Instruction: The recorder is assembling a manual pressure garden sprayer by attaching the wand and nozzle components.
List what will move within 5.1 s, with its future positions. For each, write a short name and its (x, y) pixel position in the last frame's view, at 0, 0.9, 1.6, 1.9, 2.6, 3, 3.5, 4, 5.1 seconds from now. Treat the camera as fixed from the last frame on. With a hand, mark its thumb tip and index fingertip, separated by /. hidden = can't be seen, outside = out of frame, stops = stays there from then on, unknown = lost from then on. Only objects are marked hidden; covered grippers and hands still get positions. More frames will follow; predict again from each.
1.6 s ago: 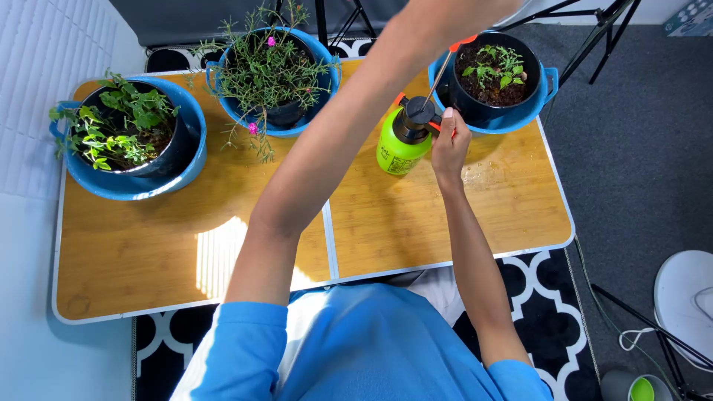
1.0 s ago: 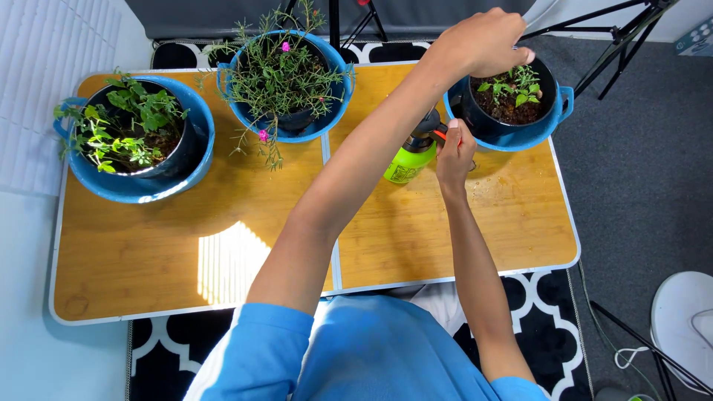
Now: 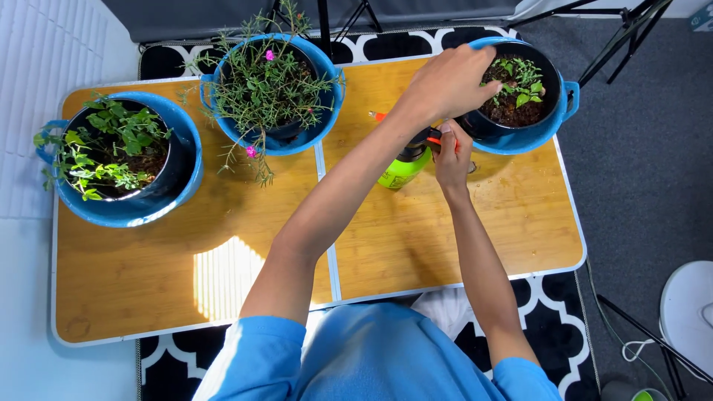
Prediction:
left hand: (498, 87)/(483, 67) (476, 97)/(460, 80) (419, 154)/(376, 132) (416, 147)/(388, 123) (412, 144)/(386, 119) (415, 143)/(388, 120) (415, 142)/(387, 120) (415, 139)/(392, 111) (418, 141)/(391, 120)
right hand: (447, 124)/(437, 141) (458, 132)/(443, 148) (430, 126)/(428, 143) (433, 124)/(426, 137) (426, 120)/(422, 132) (432, 122)/(424, 133) (433, 121)/(422, 130) (434, 119)/(424, 129) (441, 120)/(430, 130)

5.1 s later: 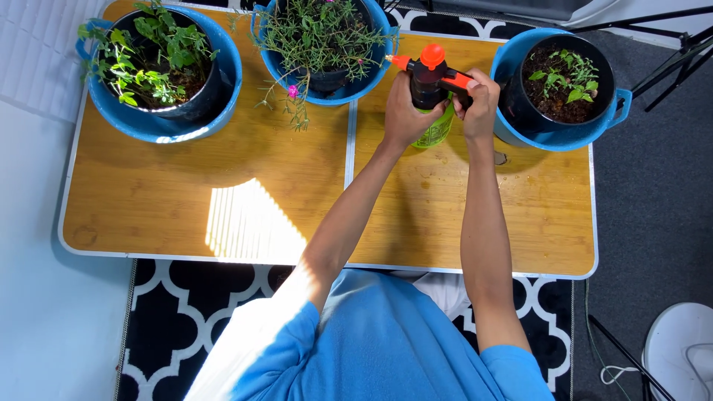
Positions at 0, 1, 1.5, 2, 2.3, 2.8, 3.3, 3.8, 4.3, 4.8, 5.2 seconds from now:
green pump sprayer with black and orange head: (430, 104) (424, 101) (426, 98) (425, 95) (422, 96) (433, 88) (436, 84) (432, 93) (425, 112) (418, 114) (428, 91)
left hand: (445, 102)/(422, 74) (438, 97)/(416, 68) (439, 96)/(419, 62) (440, 94)/(423, 58) (436, 95)/(417, 61) (451, 76)/(428, 48) (454, 67)/(428, 45) (443, 73)/(419, 54) (445, 98)/(424, 70) (436, 98)/(420, 71) (444, 72)/(428, 46)
right hand: (474, 81)/(460, 92) (462, 73)/(450, 87) (465, 69)/(451, 86) (462, 70)/(450, 84) (456, 68)/(448, 84) (471, 37)/(459, 61) (471, 24)/(461, 46) (455, 30)/(448, 57) (468, 61)/(454, 86) (464, 53)/(446, 82) (467, 29)/(453, 62)

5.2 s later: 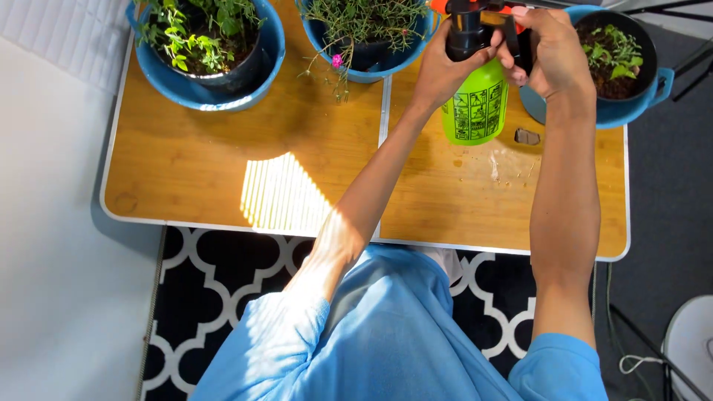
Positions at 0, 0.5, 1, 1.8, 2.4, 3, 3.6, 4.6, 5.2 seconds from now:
green pump sprayer with black and orange head: (472, 71) (490, 51) (515, 40) (515, 51) (419, 44) (387, 51) (521, 76) (633, 171) (619, 167)
left hand: (488, 53)/(473, 27) (502, 24)/(474, 2) (528, 10)/outside (515, 19)/outside (429, 17)/outside (392, 20)/(365, 4) (541, 54)/(522, 27) (662, 171)/(678, 123) (634, 169)/(642, 116)
right hand: (523, 6)/(503, 41) outside/(516, 10) outside outside outside outside (580, 10)/(558, 35) outside/(691, 171) (703, 162)/(665, 168)

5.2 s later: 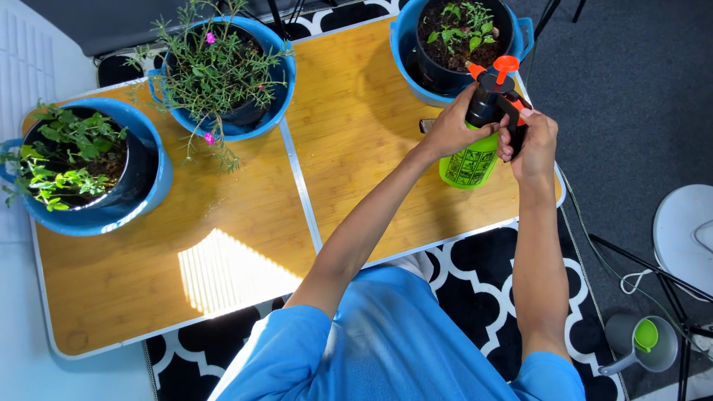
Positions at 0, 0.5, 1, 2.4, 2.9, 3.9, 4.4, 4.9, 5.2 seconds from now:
green pump sprayer with black and orange head: (477, 134) (482, 135) (484, 134) (431, 119) (365, 103) (360, 93) stops
left hand: (494, 129)/(480, 79) (502, 131)/(498, 77) (507, 130)/(501, 78) (447, 105)/(415, 69) (373, 85)/(338, 74) (367, 76)/(334, 64) stops
right hand: (529, 108)/(507, 123) (540, 114)/(516, 127) (546, 113)/(522, 125) (475, 68)/(455, 97) (374, 49)/(376, 66) (371, 36)/(371, 52) (371, 37)/(376, 55) (372, 37)/(378, 55) (366, 34)/(368, 56)

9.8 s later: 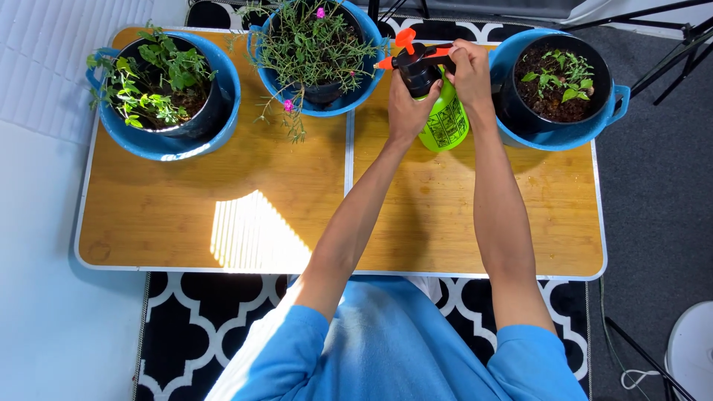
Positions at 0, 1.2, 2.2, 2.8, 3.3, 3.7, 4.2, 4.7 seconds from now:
green pump sprayer with black and orange head: (433, 100) (448, 121) (451, 116) (451, 120) (455, 129) (448, 141) (402, 116) (420, 134)
left hand: (442, 82)/(413, 62) (465, 126)/(448, 84) (465, 126)/(451, 89) (468, 124)/(451, 90) (470, 135)/(454, 99) (466, 140)/(454, 95) (437, 85)/(424, 87) (422, 49)/(420, 76)
right hand: (453, 48)/(454, 66) (521, 16)/(535, 7) (487, 41)/(484, 41) (450, 74)/(459, 65) (524, 4)/outside (440, 89)/(458, 74) (458, 90)/(443, 94) (445, 133)/(433, 98)

